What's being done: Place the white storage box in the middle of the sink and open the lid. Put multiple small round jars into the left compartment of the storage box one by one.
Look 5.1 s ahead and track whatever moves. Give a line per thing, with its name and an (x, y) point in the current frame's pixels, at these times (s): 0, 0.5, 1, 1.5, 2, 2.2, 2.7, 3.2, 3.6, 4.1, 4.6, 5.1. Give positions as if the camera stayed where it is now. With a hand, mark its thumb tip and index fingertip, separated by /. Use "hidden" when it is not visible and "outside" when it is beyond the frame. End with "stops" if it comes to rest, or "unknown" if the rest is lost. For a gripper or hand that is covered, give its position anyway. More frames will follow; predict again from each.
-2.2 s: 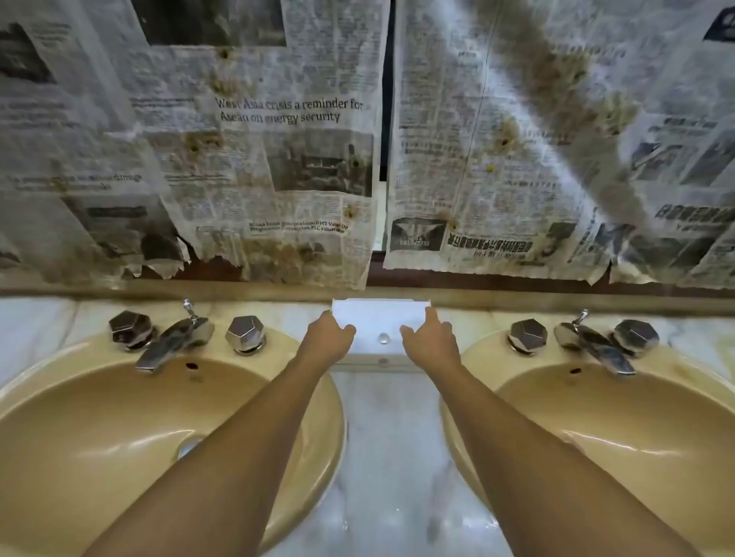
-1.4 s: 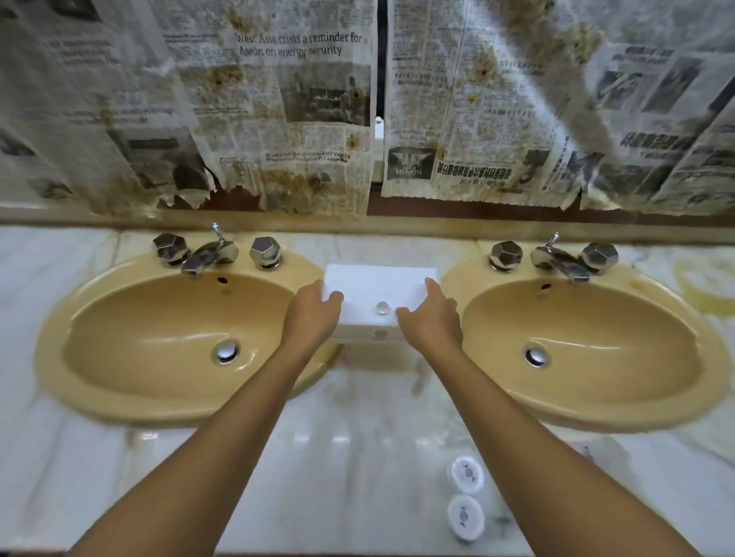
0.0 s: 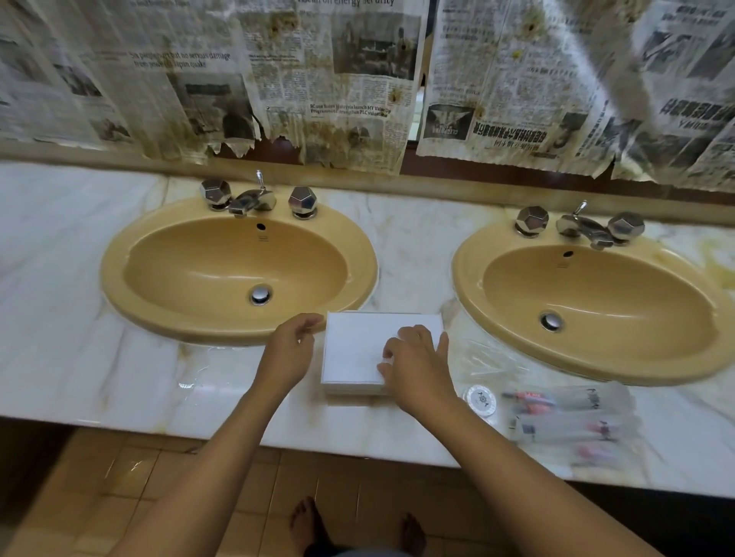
small round white jar: (480, 401) (480, 401) (480, 401) (452, 371) (423, 340) hidden hidden hidden (340, 376) (340, 376) (340, 376) hidden
left hand: (301, 339)/(321, 320) (346, 311)/(350, 311) (341, 290)/(341, 319) (340, 292)/(343, 315) (335, 296)/(343, 313) (335, 303)/(343, 316) (334, 304)/(335, 324) stops
right hand: (383, 358)/(386, 354) (389, 283)/(396, 297) (451, 315)/(451, 317) (474, 393)/(470, 368) (416, 336)/(429, 326) (349, 351)/(365, 345) (344, 364)/(351, 365) (345, 361)/(348, 365) (451, 337)/(447, 326) (473, 384)/(467, 369) (351, 349)/(358, 348) (338, 359)/(343, 360)

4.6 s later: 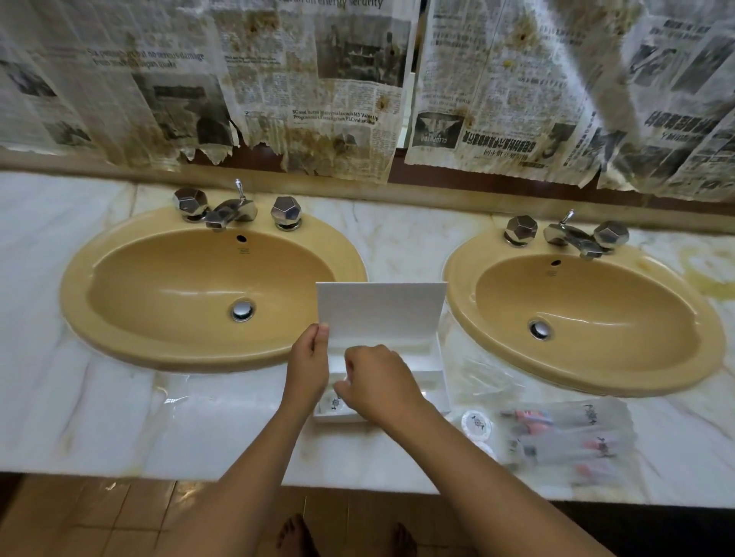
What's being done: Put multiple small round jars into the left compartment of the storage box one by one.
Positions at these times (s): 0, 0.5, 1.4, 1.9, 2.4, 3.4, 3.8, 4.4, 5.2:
small round white jar: (477, 426) (477, 426) (477, 426) hidden hidden hidden (328, 399) (340, 400) (340, 400)
small round white jar: hidden hidden hidden hidden hidden (464, 410) (464, 410) (464, 410) (463, 363)
left hand: (324, 326)/(323, 347) (323, 326)/(323, 349) (322, 324)/(320, 350) (323, 325)/(322, 348) (323, 325)/(320, 348) (324, 326)/(321, 350) (323, 325)/(320, 349) (322, 325)/(321, 348) (326, 344)/(326, 333)
right hand: (345, 378)/(353, 376) (330, 386)/(337, 390) (442, 365)/(439, 352) (459, 429)/(459, 404) (467, 407)/(462, 386) (329, 399)/(345, 391) (335, 397)/(342, 397) (449, 362)/(446, 358) (451, 368)/(463, 354)

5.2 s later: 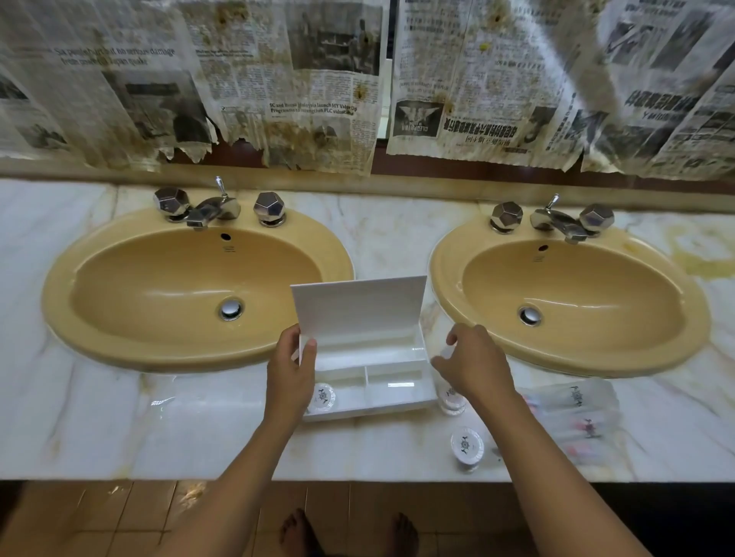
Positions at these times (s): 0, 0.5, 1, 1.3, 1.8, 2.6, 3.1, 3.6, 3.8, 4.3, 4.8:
white storage box with hinged lid: (365, 365) (367, 359) (388, 366) (385, 366) (380, 362) (379, 364) (377, 365) (382, 360) (381, 361) (378, 364) (377, 365)
small round white jar: (448, 351) (326, 371) hidden hidden hidden (361, 395) stops
small round white jar: (452, 400) (452, 400) (452, 400) (452, 400) (452, 400) (452, 392) (382, 354) (358, 371) (349, 377) (330, 390) (330, 390)
left hand: (311, 338)/(312, 327) (304, 332)/(303, 333) (324, 329)/(324, 329) stops
right hand: (437, 357)/(449, 343) (323, 377)/(338, 376) (341, 385)/(341, 391) (364, 373)/(354, 373) (361, 378)/(353, 368) (454, 398)/(454, 375) (378, 359)/(389, 348) (323, 380)/(335, 379) (323, 381)/(334, 380) (439, 334)/(435, 330) (453, 401)/(450, 382)

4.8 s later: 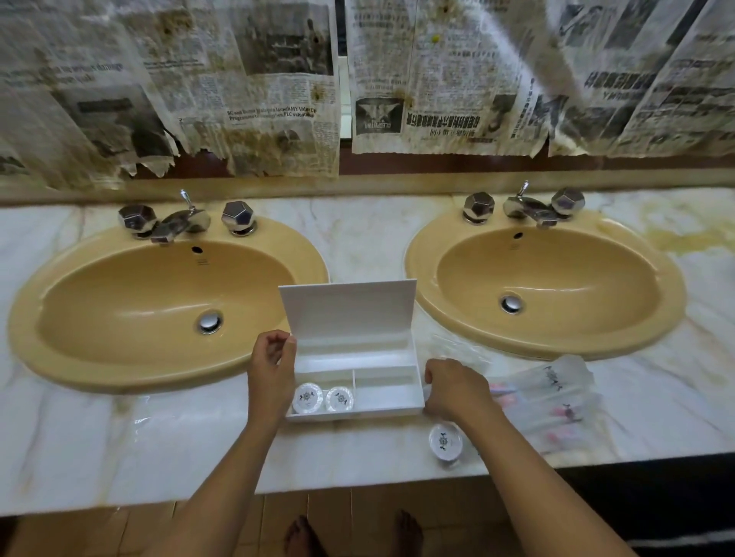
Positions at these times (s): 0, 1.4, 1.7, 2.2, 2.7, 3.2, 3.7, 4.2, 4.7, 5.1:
small round white jar: (446, 441) (446, 441) (446, 441) (446, 441) (438, 415) (432, 393) (386, 362) (360, 381) (336, 398) (339, 398)
right hand: (431, 398)/(428, 379) (302, 389)/(309, 384) (301, 384)/(309, 375) (393, 396)/(415, 356) (437, 450)/(430, 419) (436, 401)/(432, 375) (371, 367)/(385, 344) (332, 384)/(339, 372) (329, 371)/(334, 369) (430, 386)/(429, 363)

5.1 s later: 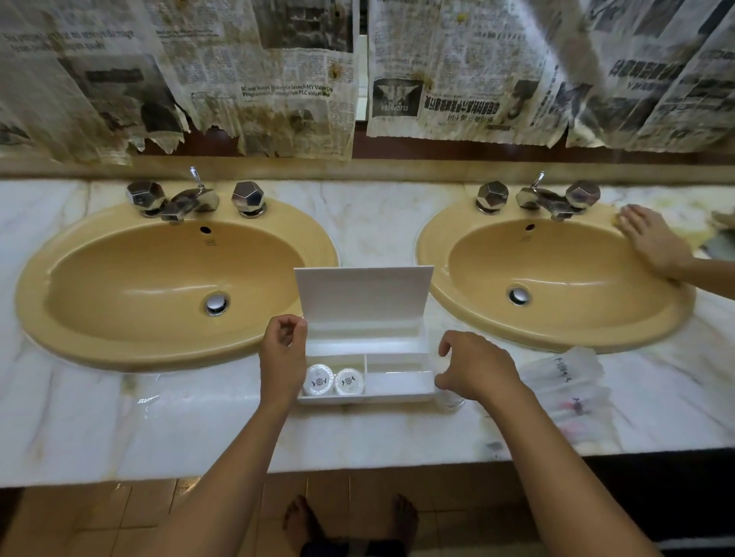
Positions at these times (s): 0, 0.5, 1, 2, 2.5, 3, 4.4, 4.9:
small round white jar: (450, 399) (447, 369) (341, 375) (347, 379) (349, 381) (349, 381) hidden hidden
small round white jar: hidden hidden (450, 391) (450, 391) (450, 391) (451, 373) (348, 382) (348, 382)
right hand: (443, 374)/(441, 351) (438, 374)/(449, 352) (336, 375)/(344, 359) (352, 373)/(350, 358) (447, 362)/(445, 332) (450, 380)/(454, 358) (358, 335)/(362, 327) (444, 393)/(443, 369)

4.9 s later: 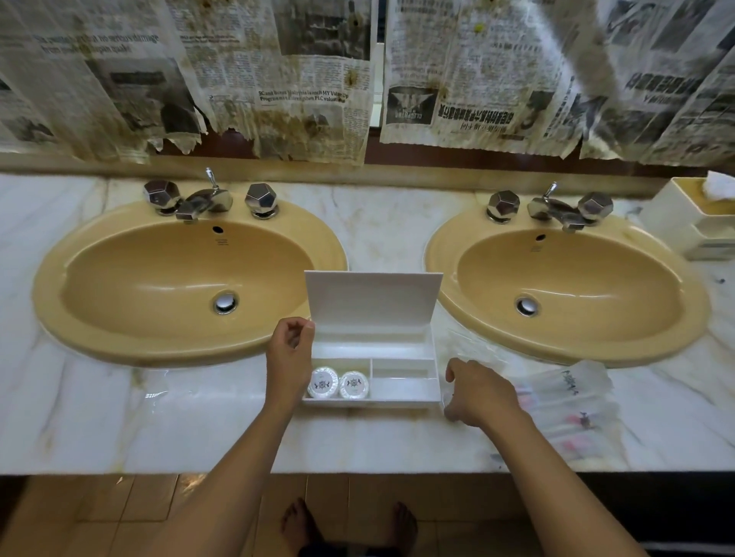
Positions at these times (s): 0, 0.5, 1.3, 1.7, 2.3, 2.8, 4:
small round white jar: (448, 393) (423, 343) (348, 385) (353, 385) (353, 385) (353, 385) hidden
small round white jar: hidden (450, 404) (450, 404) (450, 404) (404, 383) (364, 364) (345, 386)
right hand: (449, 401)/(449, 376) (412, 346)/(422, 327) (356, 374)/(361, 359) (438, 345)/(432, 334) (447, 389)/(451, 369) (354, 367)/(359, 352) (357, 375)/(344, 374)

